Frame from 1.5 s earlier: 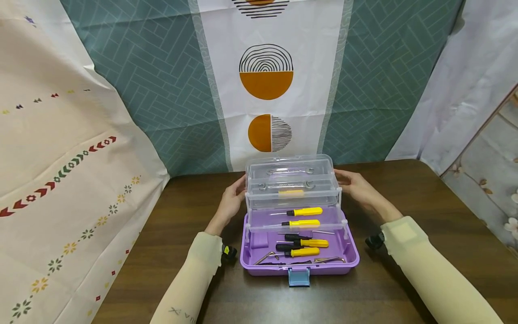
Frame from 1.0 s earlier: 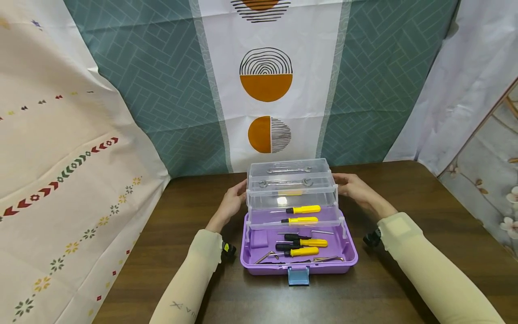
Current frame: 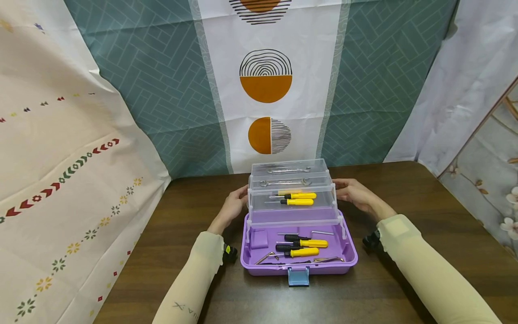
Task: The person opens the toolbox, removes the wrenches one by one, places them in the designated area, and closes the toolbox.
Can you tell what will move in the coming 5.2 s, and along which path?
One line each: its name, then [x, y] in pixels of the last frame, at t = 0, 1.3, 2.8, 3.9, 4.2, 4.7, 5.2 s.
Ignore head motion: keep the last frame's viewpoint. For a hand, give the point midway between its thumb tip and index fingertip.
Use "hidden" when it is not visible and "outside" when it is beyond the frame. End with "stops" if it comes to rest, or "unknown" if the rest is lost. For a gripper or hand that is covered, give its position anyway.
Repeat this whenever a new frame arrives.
left hand: [247, 190] [247, 192] [241, 208] [244, 215] stops
right hand: [329, 187] [328, 189] [332, 179] [324, 163] [318, 161] [309, 158] [306, 158]

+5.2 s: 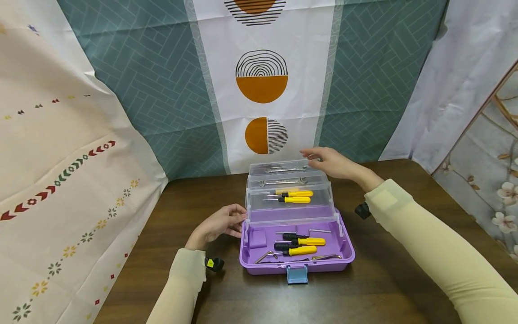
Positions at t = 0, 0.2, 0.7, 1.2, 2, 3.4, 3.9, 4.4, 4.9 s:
right hand: [302, 157] [302, 157] [296, 161] [292, 159] [285, 162] [275, 169] [277, 172] [279, 172] [280, 169]

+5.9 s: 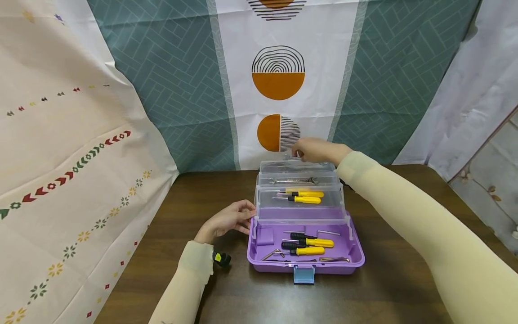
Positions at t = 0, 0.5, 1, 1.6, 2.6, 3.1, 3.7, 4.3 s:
silver open-ended wrench: [306, 159] [310, 155] [319, 152] [329, 151] [342, 152] [354, 155] [366, 162] [378, 172]
right hand: [296, 159] [301, 155] [312, 150] [322, 150] [334, 151] [345, 155] [360, 160] [372, 168]

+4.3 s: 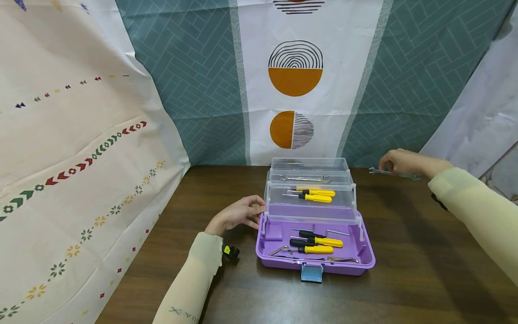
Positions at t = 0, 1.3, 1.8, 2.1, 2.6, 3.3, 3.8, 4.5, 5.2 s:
silver open-ended wrench: [394, 174] [390, 189] [396, 193] [396, 193] [397, 193] [412, 192] stops
right hand: [388, 170] [383, 190] [383, 193] [383, 193] [384, 192] [374, 179] [361, 165] [348, 156] [332, 157]

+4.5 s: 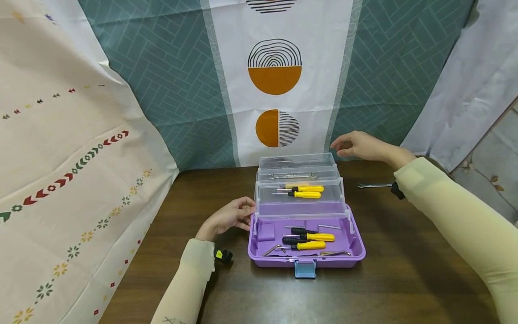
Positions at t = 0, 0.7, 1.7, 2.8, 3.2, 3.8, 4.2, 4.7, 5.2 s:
right hand: [332, 151] [317, 153] [305, 162] [292, 171] [288, 173] stops

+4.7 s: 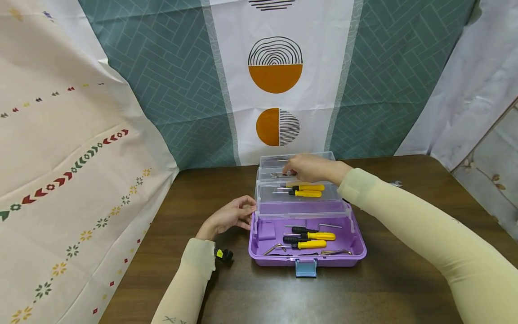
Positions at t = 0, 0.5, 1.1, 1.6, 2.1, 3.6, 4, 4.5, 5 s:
silver open-ended wrench: [295, 175] [296, 173] [297, 173] [297, 172] [300, 168] [319, 161] [326, 159] [337, 159] [348, 160]
right hand: [287, 176] [288, 174] [290, 172] [290, 171] [295, 166] [314, 158] [320, 158] [332, 157] [345, 158]

